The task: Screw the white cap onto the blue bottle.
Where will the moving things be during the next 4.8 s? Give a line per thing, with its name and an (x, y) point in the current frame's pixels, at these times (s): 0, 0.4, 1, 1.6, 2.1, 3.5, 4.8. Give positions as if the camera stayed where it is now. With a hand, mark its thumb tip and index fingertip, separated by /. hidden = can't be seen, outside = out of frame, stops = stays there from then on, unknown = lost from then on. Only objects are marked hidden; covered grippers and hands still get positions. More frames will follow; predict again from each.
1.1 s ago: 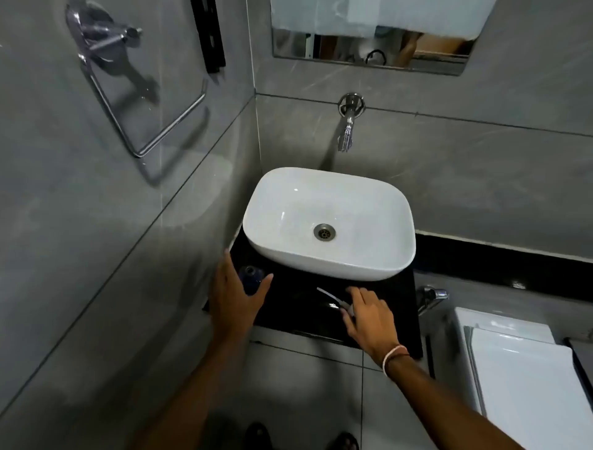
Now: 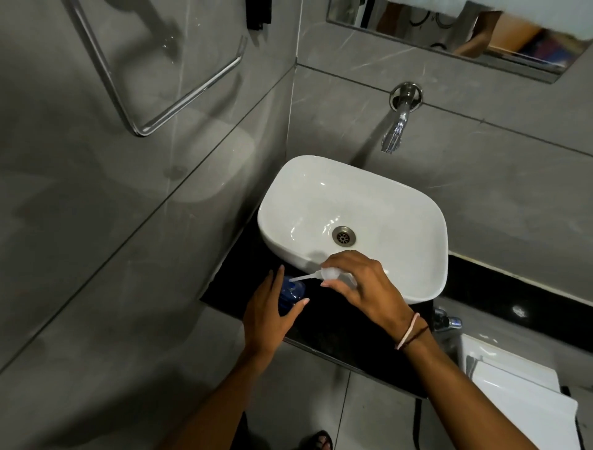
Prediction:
blue bottle: (291, 294) (290, 293) (288, 296) (286, 296) (288, 298) (288, 297) (267, 289)
white pump cap with tube: (327, 274) (295, 274) (293, 281) (292, 280) (293, 283) (293, 282) (273, 275)
left hand: (307, 302)/(280, 268) (306, 301)/(280, 273) (303, 300)/(278, 272) (298, 304)/(279, 272) (299, 309)/(281, 279) (299, 307)/(280, 274) (273, 298)/(261, 277)
right hand: (323, 280)/(323, 270) (307, 277)/(294, 275) (290, 293)/(295, 282) (286, 296)/(291, 278) (283, 293)/(297, 280) (289, 288)/(290, 278) (269, 294)/(279, 272)

